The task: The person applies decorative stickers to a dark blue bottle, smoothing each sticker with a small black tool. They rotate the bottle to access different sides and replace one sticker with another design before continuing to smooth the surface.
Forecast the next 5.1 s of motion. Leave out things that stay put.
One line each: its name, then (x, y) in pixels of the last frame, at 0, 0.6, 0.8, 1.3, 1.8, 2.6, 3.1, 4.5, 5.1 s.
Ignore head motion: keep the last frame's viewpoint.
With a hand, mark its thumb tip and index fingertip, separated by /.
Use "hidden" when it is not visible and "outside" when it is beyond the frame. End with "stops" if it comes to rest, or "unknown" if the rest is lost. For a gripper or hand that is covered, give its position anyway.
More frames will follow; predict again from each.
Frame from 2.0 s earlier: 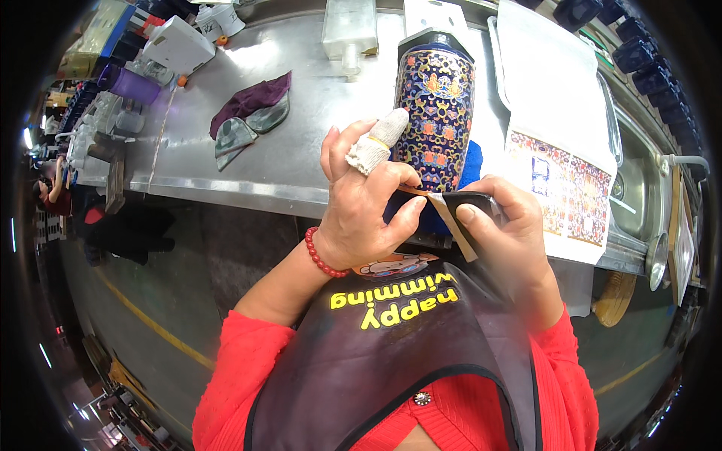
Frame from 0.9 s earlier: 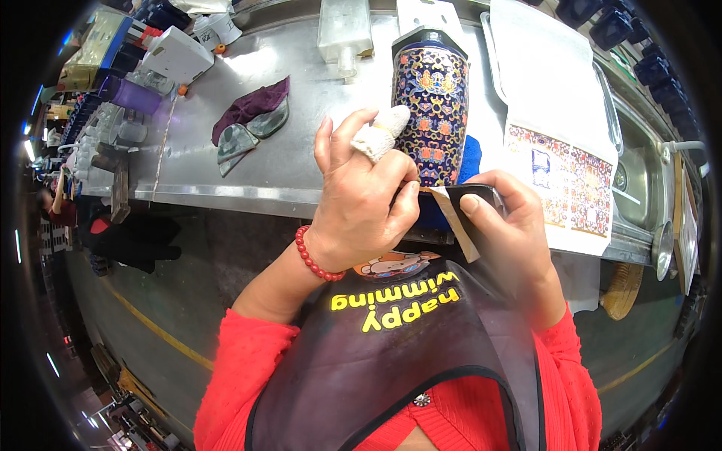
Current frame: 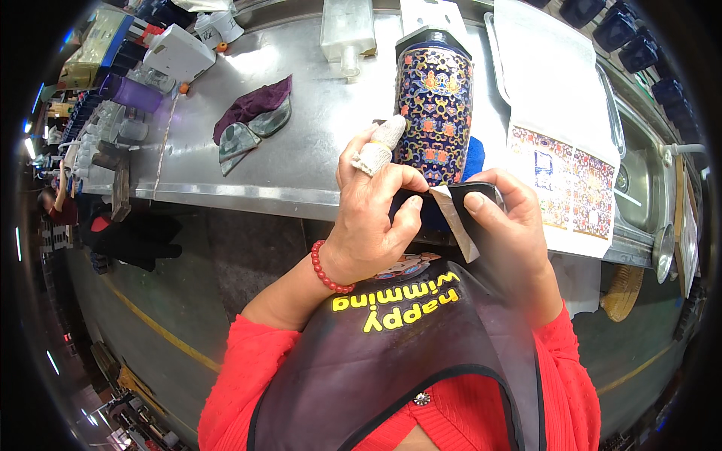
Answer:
small black squeegee with pale edge: (465, 212) (480, 202) (448, 192) (474, 181) (501, 197) (483, 203) (478, 203) (466, 191) (465, 189)
left hand: (409, 203)/(415, 187) (398, 209)/(423, 191) (398, 209)/(415, 177) (403, 209)/(424, 190) (406, 186)/(399, 127) (429, 193)/(401, 107) (422, 188)/(399, 108) (426, 185)/(395, 106) (424, 192)/(399, 113)
right hand: (464, 199)/(460, 192) (473, 189)/(474, 175) (460, 207)/(455, 194) (491, 204)/(481, 176) (504, 192)/(506, 171) (479, 193)/(494, 175) (480, 195)/(484, 176) (474, 179)/(474, 154) (473, 172)/(476, 148)

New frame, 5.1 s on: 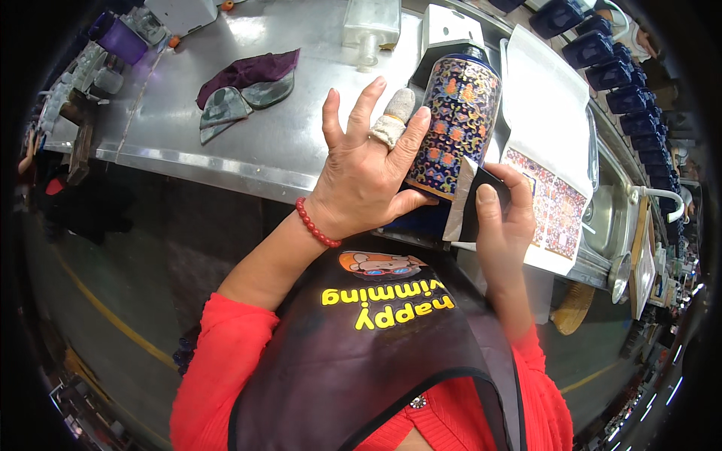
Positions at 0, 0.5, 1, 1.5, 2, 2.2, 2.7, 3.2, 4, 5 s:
small black squeegee with pale edge: (473, 200) (473, 195) (507, 183) hidden hidden hidden hidden hidden hidden hidden
left hand: (424, 195)/(424, 114) (423, 208)/(411, 127) (443, 216)/(453, 166) (442, 165)/(434, 84) (452, 148)/(450, 84) (455, 143)/(448, 77) (460, 132)/(453, 71) (461, 135)/(453, 71) (467, 135)/(457, 69) (458, 157)/(451, 78)
right hand: (484, 185)/(489, 163) (480, 178)/(489, 157) (498, 178)/(522, 155) (492, 156)/(489, 114) (463, 147)/(478, 94) (466, 134)/(484, 90) (468, 120)/(482, 76) (469, 123)/(477, 73) (471, 123)/(477, 74) (468, 133)/(481, 87)

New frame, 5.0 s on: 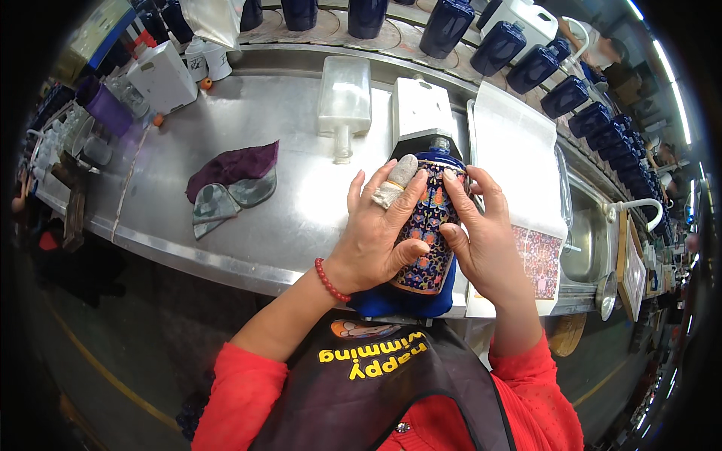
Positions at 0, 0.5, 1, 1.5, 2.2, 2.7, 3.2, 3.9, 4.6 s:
left hand: (431, 256)/(421, 174) (429, 247)/(424, 177) (428, 251)/(426, 176) (431, 240)/(421, 166) (438, 245)/(425, 160) (409, 292)/(391, 219) (430, 289)/(414, 196) (425, 283)/(414, 201) (425, 289)/(420, 218)
right hand: (439, 226)/(449, 177) (437, 224)/(449, 176) (436, 225)/(449, 176) (437, 223)/(450, 173) (454, 214)/(465, 163) (446, 191)/(447, 170) (468, 234)/(458, 194) (464, 241)/(451, 198) (452, 252)/(445, 211)

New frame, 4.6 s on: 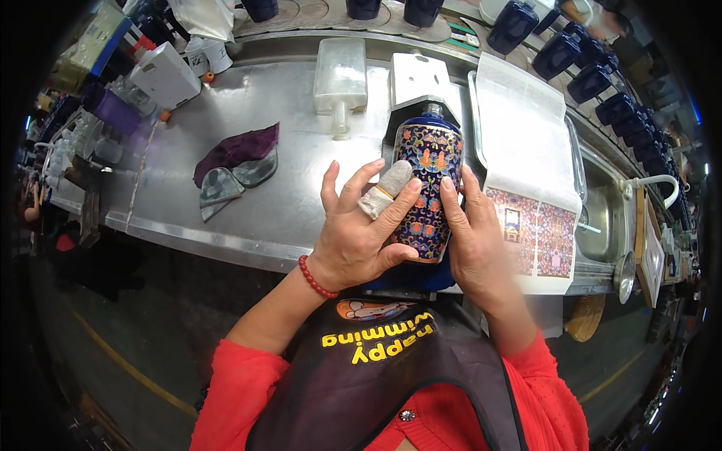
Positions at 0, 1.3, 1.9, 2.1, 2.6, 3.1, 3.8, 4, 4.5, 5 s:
small black squeegee with pale edge: hidden hidden hidden hidden hidden (410, 248) (442, 174) (416, 277) (442, 187) (446, 202)
left hand: (422, 258)/(416, 185) (422, 273)/(415, 200) (413, 285)/(411, 221) (413, 284)/(408, 219) (415, 300)/(418, 248) (412, 293)/(411, 258) (416, 264)/(389, 207) (413, 267)/(386, 206) (407, 258)/(378, 202) (404, 258)/(373, 200)
right hand: (455, 223)/(442, 178) (454, 243)/(434, 197) (452, 257)/(431, 217) unknown

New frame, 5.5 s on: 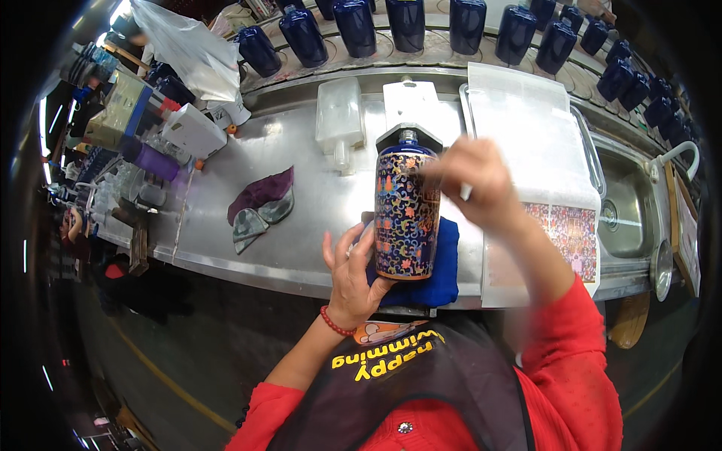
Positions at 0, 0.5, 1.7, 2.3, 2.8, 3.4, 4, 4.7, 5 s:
small black squeegee with pale edge: (432, 174) (450, 201) (440, 157) (441, 163) (465, 166) hidden hidden hidden hidden
left hand: (401, 277)/(370, 228) (401, 279)/(372, 232) (402, 276)/(381, 232) (399, 277)/(384, 233) (396, 285)/(370, 207) (420, 239)/(401, 169) (419, 256)/(390, 167) (423, 258)/(408, 178) (409, 232)/(399, 173)
right hand: (434, 187)/(429, 178) (453, 187)/(451, 185) (443, 135)/(440, 124) (441, 145)/(435, 136) (461, 156)/(452, 130) (448, 198)/(424, 162) (457, 208)/(434, 161) (453, 211)/(429, 168) (452, 211)/(420, 169)

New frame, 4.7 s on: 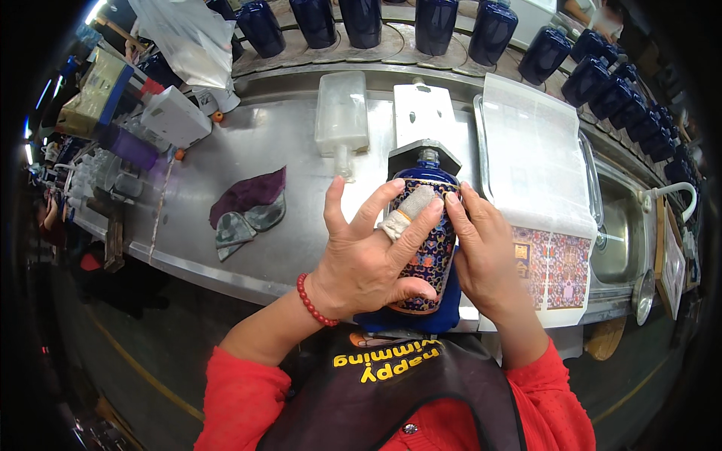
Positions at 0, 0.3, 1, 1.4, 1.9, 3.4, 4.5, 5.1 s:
small black squeegee with pale edge: hidden hidden hidden (483, 214) (435, 218) (407, 330) (412, 348) (414, 301)
left hand: (437, 295)/(426, 204) (425, 267)/(415, 196) (425, 268)/(416, 197) (433, 296)/(451, 225) (391, 304)/(367, 221) (417, 302)/(384, 235) (418, 296)/(389, 231) (419, 298)/(381, 230)
right hand: (464, 238)/(448, 194) (462, 238)/(439, 194) (464, 236)/(437, 193) (479, 227)/(482, 196) (419, 228)/(421, 216) (427, 306)/(408, 308) (436, 316)/(427, 310) (426, 296)/(420, 286)

